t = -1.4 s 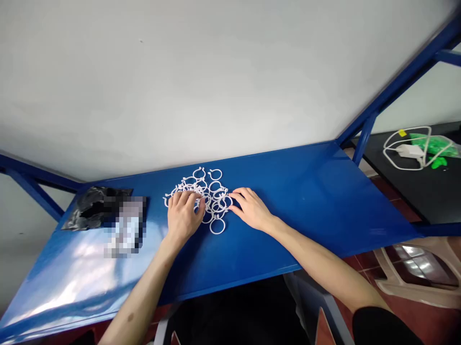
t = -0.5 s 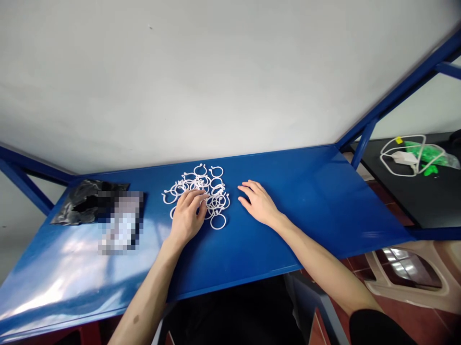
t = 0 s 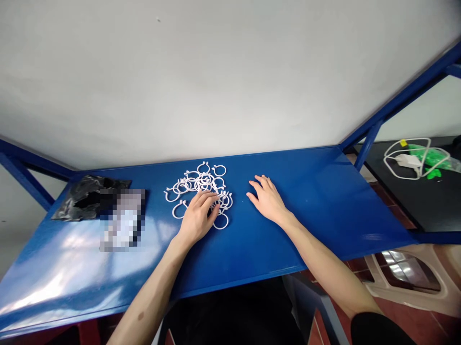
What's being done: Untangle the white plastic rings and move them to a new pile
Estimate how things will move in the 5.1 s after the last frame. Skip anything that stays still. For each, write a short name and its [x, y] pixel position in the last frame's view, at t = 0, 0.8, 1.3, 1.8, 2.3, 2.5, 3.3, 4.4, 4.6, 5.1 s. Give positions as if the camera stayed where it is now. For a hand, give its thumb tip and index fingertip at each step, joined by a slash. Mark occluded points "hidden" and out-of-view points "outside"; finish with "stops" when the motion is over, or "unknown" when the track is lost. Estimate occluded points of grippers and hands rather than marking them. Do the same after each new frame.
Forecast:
white plastic ring: hidden hidden hidden hidden hidden hidden hidden [200, 193] [201, 187] [226, 195]
left hand: [218, 205]/[222, 199] [212, 200]/[214, 188] [212, 200]/[212, 192] [220, 207]/[225, 201] [210, 204]/[222, 200] [205, 201]/[216, 198] [217, 204]/[219, 203] [204, 190]/[204, 190] [202, 180]/[201, 182] [217, 182]/[218, 179]

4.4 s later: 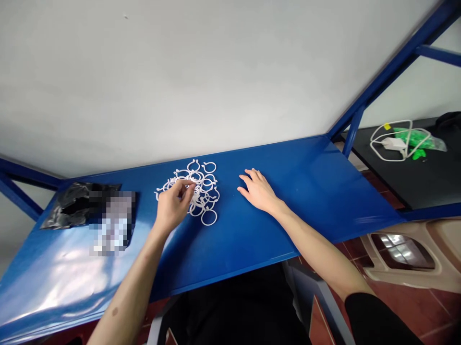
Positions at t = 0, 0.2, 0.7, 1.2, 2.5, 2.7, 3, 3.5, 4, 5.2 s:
white plastic ring: [189, 189] [188, 182] [211, 186] [223, 197] [237, 192] [255, 181] [254, 183] [250, 188] stops
white plastic ring: hidden hidden hidden hidden hidden hidden hidden [212, 197] [223, 196] [239, 191]
left hand: [195, 187]/[195, 187] [191, 177]/[191, 179] [205, 176]/[207, 174] [229, 206]/[234, 203] [207, 188]/[212, 185] [213, 197]/[212, 193] [217, 200]/[216, 195] [212, 190]/[209, 193] [225, 200]/[219, 193] [207, 193]/[218, 194]
right hand: [241, 187]/[241, 176] [241, 188]/[240, 176] [230, 194]/[226, 184] [229, 197]/[230, 197] [236, 185]/[235, 187] [254, 174]/[253, 175] [245, 179]/[245, 175] [225, 204]/[223, 195] [231, 195]/[227, 188] [241, 183]/[236, 183]

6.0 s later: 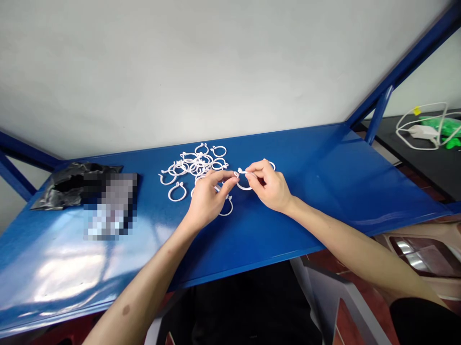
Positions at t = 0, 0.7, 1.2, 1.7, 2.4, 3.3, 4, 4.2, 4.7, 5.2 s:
white plastic ring: [245, 181] [244, 185] [267, 161] [261, 162] stops
white plastic ring: hidden hidden [233, 183] [237, 174] [241, 176] [244, 179] [247, 181] [247, 181] [243, 181] [254, 168]
left hand: [237, 177]/[239, 178] [236, 178]/[239, 181] [234, 185]/[235, 189] [237, 181]/[240, 183] [239, 176]/[236, 181] [239, 175]/[238, 176] [230, 176]/[239, 180] [234, 177]/[239, 180] [236, 175]/[237, 179] [225, 179]/[232, 179]
right hand: [247, 174]/[247, 172] [242, 179]/[237, 180] [266, 154]/[265, 154] [242, 174]/[239, 167] [238, 190]/[235, 190] [248, 177]/[241, 171] [255, 174]/[250, 169] [255, 174]/[250, 170] [246, 177]/[243, 177] [255, 161]/[254, 162]

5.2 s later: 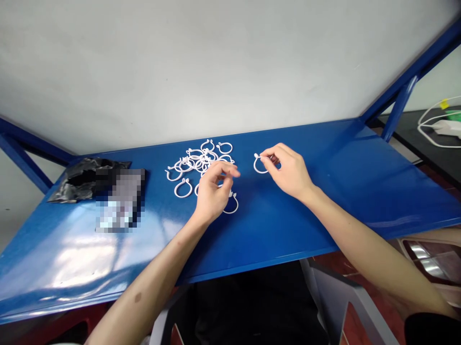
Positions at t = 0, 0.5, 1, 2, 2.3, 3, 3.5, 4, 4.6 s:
white plastic ring: [261, 165] [270, 155] [258, 155] stops
white plastic ring: [230, 204] [230, 204] [229, 205] [247, 179] [247, 177] [245, 183] [252, 176] [270, 165] hidden
white plastic ring: hidden [225, 192] [225, 192] [225, 192] [225, 192] [225, 192] [225, 192] [230, 185] [244, 177]
left hand: [232, 176]/[238, 176] [221, 180]/[223, 185] [219, 180]/[220, 186] [227, 181]/[232, 176] [240, 173]/[240, 170] [241, 178]/[240, 180] [233, 178]/[240, 177] [229, 177]/[231, 177] [238, 178]/[236, 176]
right hand: [262, 157]/[261, 159] [267, 155]/[268, 150] [240, 205]/[234, 198] [249, 180]/[249, 182] [249, 178]/[249, 181] [246, 180]/[247, 183] [252, 170]/[248, 173] [259, 161]/[258, 159] [251, 174]/[245, 168]

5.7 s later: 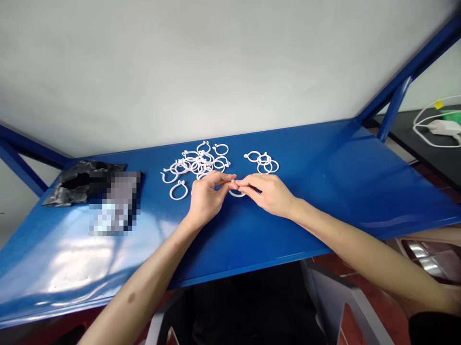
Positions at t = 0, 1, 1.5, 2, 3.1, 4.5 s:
white plastic ring: [237, 189] [264, 171] hidden hidden hidden hidden
white plastic ring: hidden [206, 177] [241, 190] [244, 182] [243, 190] hidden
left hand: [234, 180]/[235, 181] [217, 175]/[214, 178] [240, 181]/[241, 185] [239, 180]/[244, 178] [235, 184]/[238, 188] [234, 181]/[235, 172]
right hand: [241, 187]/[235, 190] [258, 161]/[254, 155] [243, 182]/[236, 171] [244, 173]/[242, 180] [244, 185]/[242, 188] [246, 177]/[240, 170]

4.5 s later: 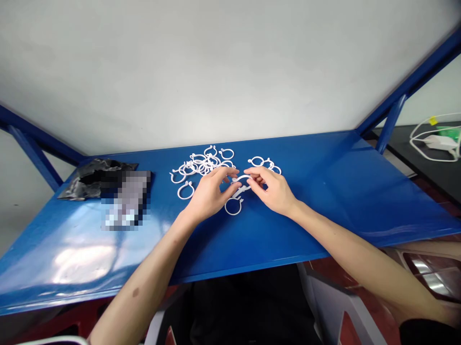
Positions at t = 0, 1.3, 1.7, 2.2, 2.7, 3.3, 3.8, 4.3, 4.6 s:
white plastic ring: [243, 182] [254, 178] [251, 183] [247, 186] [262, 172] hidden hidden hidden hidden
white plastic ring: [239, 191] [229, 183] [236, 191] [236, 191] [236, 191] [241, 188] [249, 183] [245, 190] [257, 177]
left hand: [238, 183]/[238, 176] [238, 189]/[237, 174] [240, 179]/[242, 180] [244, 180]/[242, 183] [232, 181]/[236, 179] [235, 180]/[237, 183] [242, 181]/[243, 183] [235, 186]/[241, 190] [249, 194]/[247, 181]
right hand: [249, 180]/[244, 173] [259, 172]/[252, 171] [254, 178]/[253, 175] [249, 182]/[249, 183] [258, 167]/[255, 166] [244, 187]/[239, 178] [251, 179]/[249, 178] [249, 185]/[246, 190] [257, 168]/[254, 170]

